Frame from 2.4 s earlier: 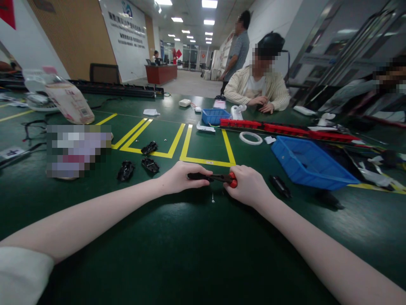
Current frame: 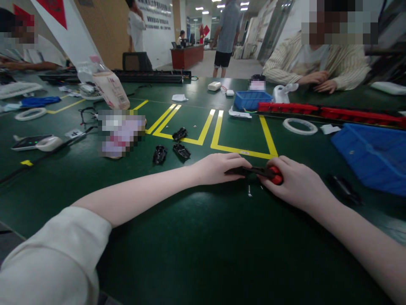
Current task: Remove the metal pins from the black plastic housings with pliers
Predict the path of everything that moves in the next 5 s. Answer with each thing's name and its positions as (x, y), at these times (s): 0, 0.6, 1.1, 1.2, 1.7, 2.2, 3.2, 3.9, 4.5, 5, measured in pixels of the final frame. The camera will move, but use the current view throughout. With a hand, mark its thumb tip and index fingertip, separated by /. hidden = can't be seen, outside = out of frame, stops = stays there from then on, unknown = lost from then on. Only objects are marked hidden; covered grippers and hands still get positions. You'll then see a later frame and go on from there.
red and black needle-nose pliers: (273, 175) (278, 180) (289, 187) (287, 185) (291, 186) (284, 192) (292, 189) (281, 190) (291, 185) (287, 193)
black plastic housing: (237, 171) (236, 176) (232, 174) (230, 173) (228, 171) (229, 173) (233, 176) (233, 179) (235, 179) (232, 177)
left hand: (242, 177)/(251, 170) (239, 179)/(247, 173) (237, 180)/(241, 173) (239, 180)/(242, 174) (236, 177)/(238, 176) (238, 178)/(242, 179) (241, 187)/(237, 174) (243, 189)/(239, 181) (244, 188)/(244, 182) (245, 193)/(241, 180)
right hand: (262, 177)/(268, 172) (281, 190)/(282, 166) (288, 200)/(304, 182) (290, 200)/(306, 184) (296, 199)/(313, 172) (291, 203)/(306, 178) (294, 201)/(303, 176) (285, 205)/(291, 183) (294, 199)/(301, 179) (290, 207)/(293, 184)

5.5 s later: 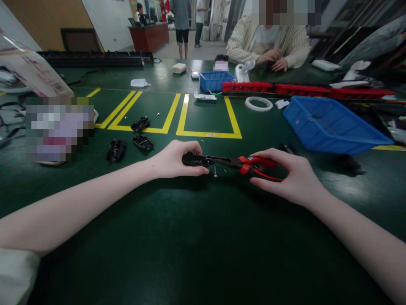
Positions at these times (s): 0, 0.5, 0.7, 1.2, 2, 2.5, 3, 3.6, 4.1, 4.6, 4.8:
black plastic housing: (195, 160) (197, 164) (197, 165) (198, 165) (199, 161) (198, 168) stops
left hand: (208, 172)/(201, 162) (209, 176)/(197, 169) (208, 177)/(198, 170) (208, 177)/(199, 169) (206, 177)/(205, 164) (204, 179)/(192, 170) (206, 181)/(195, 167) (204, 179)/(191, 171) stops

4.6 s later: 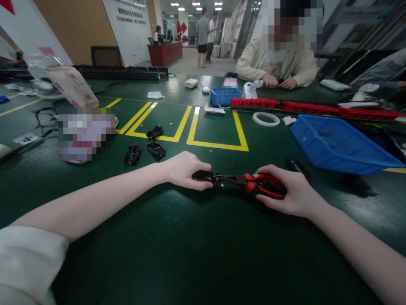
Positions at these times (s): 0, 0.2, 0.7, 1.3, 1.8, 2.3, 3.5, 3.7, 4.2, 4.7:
red and black needle-nose pliers: (252, 183) (252, 183) (252, 181) (252, 181) (252, 180) (251, 181) (258, 173) stops
black plastic housing: (206, 177) (206, 177) (205, 174) (205, 174) (205, 173) (204, 174) (210, 164) stops
left hand: (211, 185)/(199, 178) (211, 184)/(200, 179) (211, 183)/(213, 174) (210, 183)/(214, 175) (212, 181)/(221, 174) (210, 181)/(223, 173) (212, 168)/(222, 164) stops
right hand: (256, 194)/(255, 176) (256, 194)/(255, 176) (256, 193)/(254, 174) (256, 194)/(254, 173) (255, 192)/(255, 174) (255, 193)/(254, 174) (259, 185)/(260, 170) stops

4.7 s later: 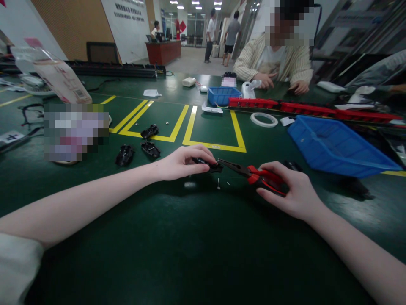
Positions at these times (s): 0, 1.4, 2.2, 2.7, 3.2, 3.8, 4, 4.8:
left hand: (208, 168)/(217, 165) (208, 171)/(216, 169) (208, 168)/(217, 166) (209, 172)/(217, 164) (209, 175)/(218, 163) (210, 181)/(222, 167) (209, 179)/(224, 164) (209, 179)/(226, 165)

